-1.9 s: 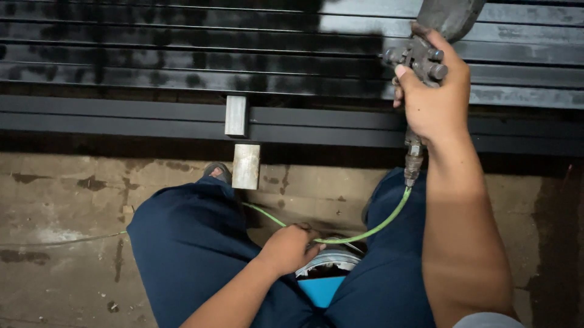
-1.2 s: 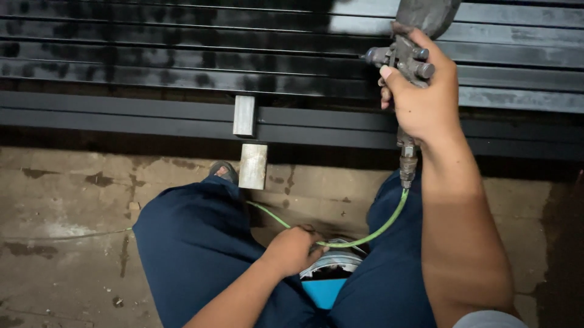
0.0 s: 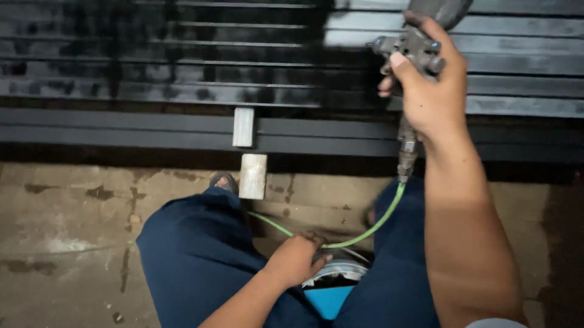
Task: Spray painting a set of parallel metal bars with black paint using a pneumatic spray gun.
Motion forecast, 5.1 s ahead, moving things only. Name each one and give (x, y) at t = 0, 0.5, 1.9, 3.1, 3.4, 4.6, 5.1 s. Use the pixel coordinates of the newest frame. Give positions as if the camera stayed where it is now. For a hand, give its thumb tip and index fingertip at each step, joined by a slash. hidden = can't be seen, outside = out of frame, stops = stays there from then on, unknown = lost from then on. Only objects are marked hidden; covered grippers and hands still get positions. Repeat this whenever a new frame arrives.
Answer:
gray pneumatic spray gun with paint cup: (418, 48) (442, 54) (414, 52) (418, 46) (412, 43) (365, 41) (370, 41)
left hand: (331, 258)/(325, 244) (322, 239)/(314, 236) (327, 238)/(318, 239) (337, 236)/(323, 230) (335, 235)/(322, 232) (337, 241)/(320, 240) (337, 239)/(321, 236)
right hand: (397, 53)/(405, 18) (420, 61)/(430, 36) (397, 60)/(403, 28) (402, 54)/(404, 22) (399, 51)/(399, 18) (347, 50)/(345, 18) (353, 51)/(350, 17)

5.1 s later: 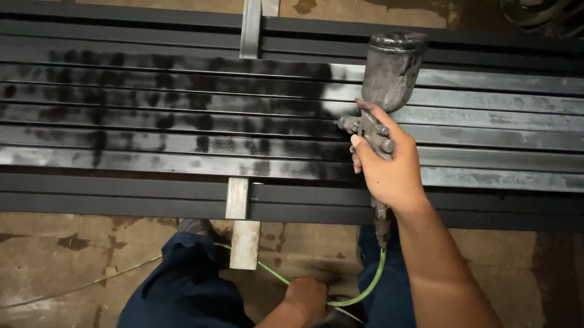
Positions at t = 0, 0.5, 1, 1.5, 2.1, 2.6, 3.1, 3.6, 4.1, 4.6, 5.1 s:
gray pneumatic spray gun with paint cup: (375, 128) (398, 130) (415, 126) (380, 126) (387, 118) (381, 118) (406, 119) (410, 121) (408, 120) (405, 127) (408, 133)
green air hose: (359, 299) (363, 298) (367, 294) (363, 296) (358, 291) (358, 291) (365, 289) (371, 291) (372, 291) (377, 300) (381, 301)
right hand: (357, 137)/(353, 103) (380, 138)/(380, 103) (397, 133)/(399, 100) (363, 132)/(361, 97) (371, 127)/(372, 92) (362, 125)/(365, 90) (388, 126)/(391, 93) (388, 127)/(392, 94) (389, 126)/(393, 93) (386, 133)/(386, 101) (386, 140)/(388, 106)

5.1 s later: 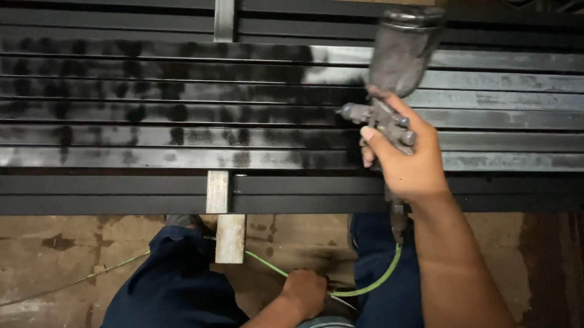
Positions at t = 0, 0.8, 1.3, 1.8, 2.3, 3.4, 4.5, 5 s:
gray pneumatic spray gun with paint cup: (389, 119) (408, 95) (415, 84) (408, 92) (410, 90) (399, 74) (403, 57) (383, 55)
green air hose: (370, 288) (360, 276) (358, 266) (363, 275) (366, 278) (366, 267) (364, 254) (363, 253)
left hand: (328, 295)/(318, 292) (329, 295)/(317, 294) (334, 287)/(317, 293) (334, 290)/(318, 291) (341, 292)/(325, 287) (350, 286)/(329, 288) (343, 278)/(327, 280) (346, 278)/(322, 290)
right hand: (366, 127)/(367, 91) (391, 101)/(395, 68) (398, 88)/(407, 54) (389, 98)/(397, 65) (387, 94)/(395, 64) (380, 81)/(385, 45) (383, 65)/(392, 27) (362, 64)/(368, 25)

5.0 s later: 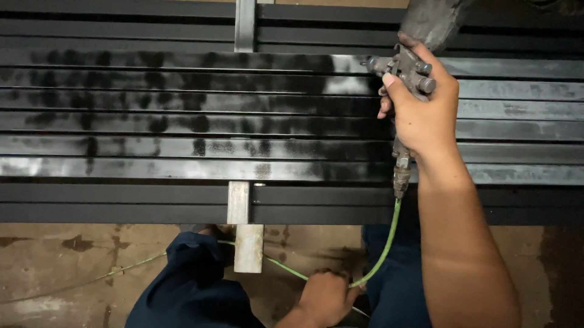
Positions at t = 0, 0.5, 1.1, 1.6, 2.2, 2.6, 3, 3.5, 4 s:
gray pneumatic spray gun with paint cup: (411, 67) (391, 67) (406, 65) (421, 65) (392, 64) (396, 66) (410, 67) (413, 67) (391, 70)
right hand: (388, 76)/(396, 36) (370, 73)/(378, 34) (383, 71)/(394, 32) (401, 70)/(412, 32) (369, 74)/(378, 32) (374, 75)/(382, 34) (388, 73)/(398, 33) (390, 76)/(400, 38) (367, 77)/(375, 39)

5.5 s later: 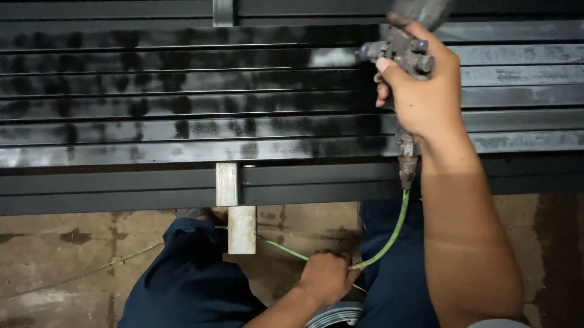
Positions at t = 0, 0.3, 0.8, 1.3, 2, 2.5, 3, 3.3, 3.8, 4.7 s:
gray pneumatic spray gun with paint cup: (404, 49) (387, 50) (372, 48) (392, 49) (404, 53) (398, 47) (393, 53) (372, 54) (383, 56) (420, 63)
green air hose: (383, 251) (380, 252) (377, 253) (380, 250) (382, 251) (380, 248) (385, 253) (380, 253) (385, 252) (396, 261)
left hand: (360, 271)/(343, 270) (359, 271)/(341, 271) (359, 271)/(340, 272) (360, 271)/(340, 275) (361, 271)/(341, 274) (359, 271)/(336, 280) (362, 273)/(339, 278) (359, 273)/(340, 271) (360, 272)/(341, 269) (364, 278)/(339, 283)
right hand: (380, 61)/(388, 17) (364, 63)/(367, 18) (347, 61)/(352, 15) (370, 59)/(375, 16) (380, 62)/(388, 23) (375, 57)/(380, 18) (371, 62)/(375, 23) (348, 67)/(348, 23) (360, 66)/(359, 24) (394, 71)/(398, 31)

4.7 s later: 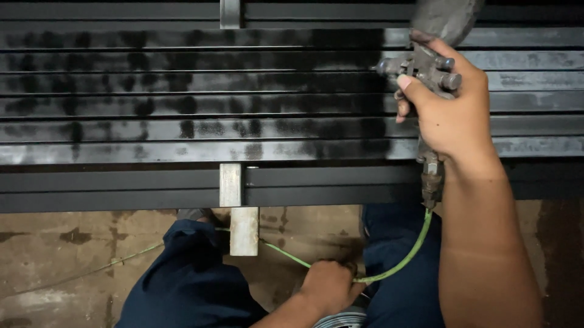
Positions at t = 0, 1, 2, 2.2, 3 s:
gray pneumatic spray gun with paint cup: (429, 68) (391, 70) (412, 91) (398, 95) (400, 224)
green air hose: (400, 266) (390, 269) (395, 280) (392, 284) (270, 302)
left hand: (368, 284)/(342, 288) (364, 285)/(339, 291) (357, 293)/(335, 286) (358, 296)/(331, 295) outside/(384, 281)
right hand: (403, 76)/(407, 36) (364, 82)/(367, 38) (385, 99)/(387, 58) (369, 104)/(369, 62) (375, 230)/(384, 184)

